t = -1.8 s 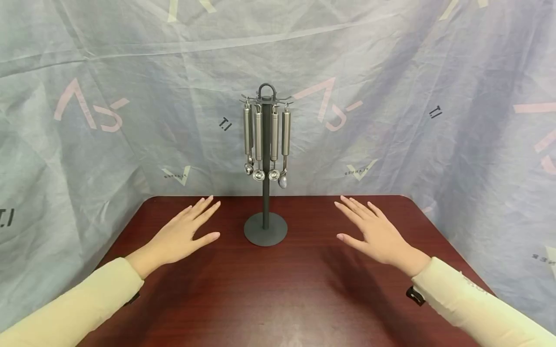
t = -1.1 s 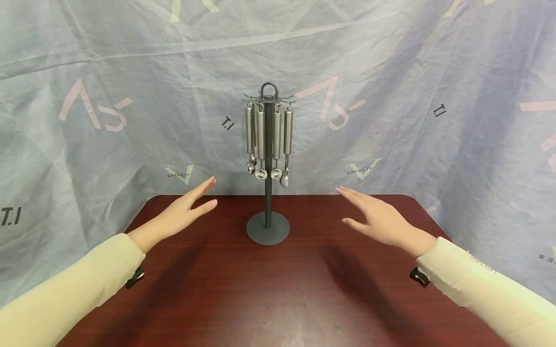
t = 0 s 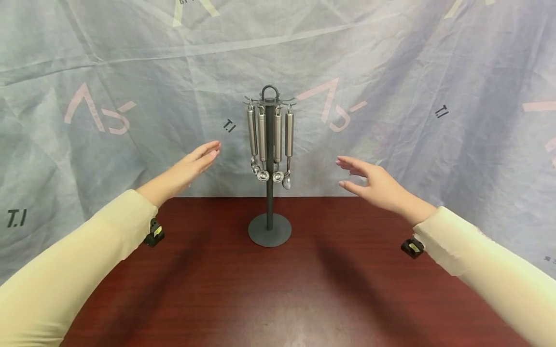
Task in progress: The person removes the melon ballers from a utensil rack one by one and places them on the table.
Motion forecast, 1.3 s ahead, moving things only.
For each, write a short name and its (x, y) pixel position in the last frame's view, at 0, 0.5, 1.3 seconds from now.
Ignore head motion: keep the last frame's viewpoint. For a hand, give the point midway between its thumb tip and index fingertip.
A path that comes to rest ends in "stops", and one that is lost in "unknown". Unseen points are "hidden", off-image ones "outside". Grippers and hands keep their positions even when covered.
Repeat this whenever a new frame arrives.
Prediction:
left hand: (221, 148) (227, 138) (241, 113)
right hand: (341, 171) (328, 162) (307, 151)

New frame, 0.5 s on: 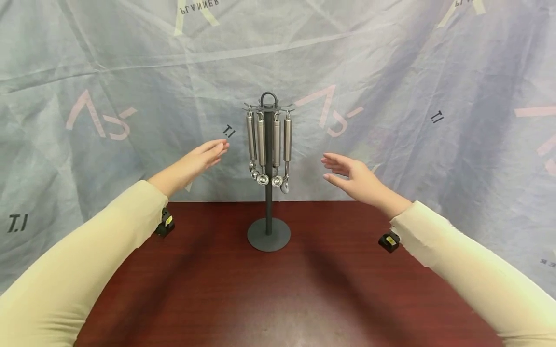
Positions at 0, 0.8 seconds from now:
left hand: (227, 143) (240, 119)
right hand: (326, 166) (305, 156)

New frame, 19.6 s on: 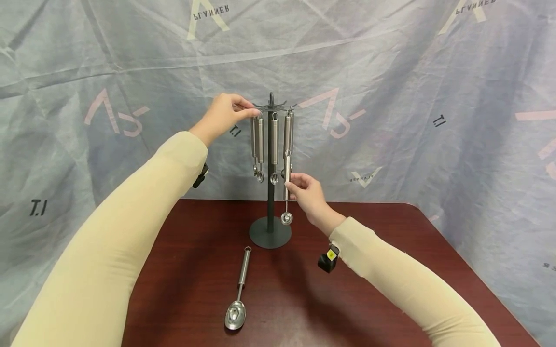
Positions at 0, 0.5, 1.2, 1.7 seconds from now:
steel melon baller: (288, 187) (277, 205) (268, 227) (269, 243)
right hand: (289, 180) (278, 197) (271, 219) (272, 234)

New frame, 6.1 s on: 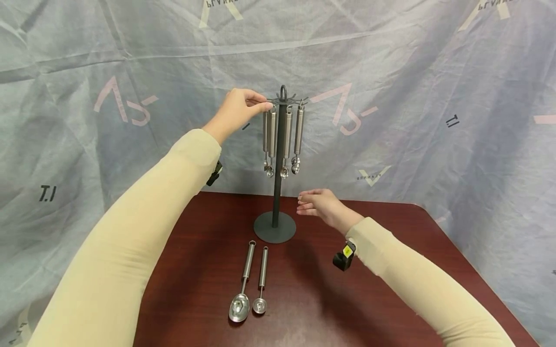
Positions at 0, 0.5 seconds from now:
right hand: (303, 197) (309, 181)

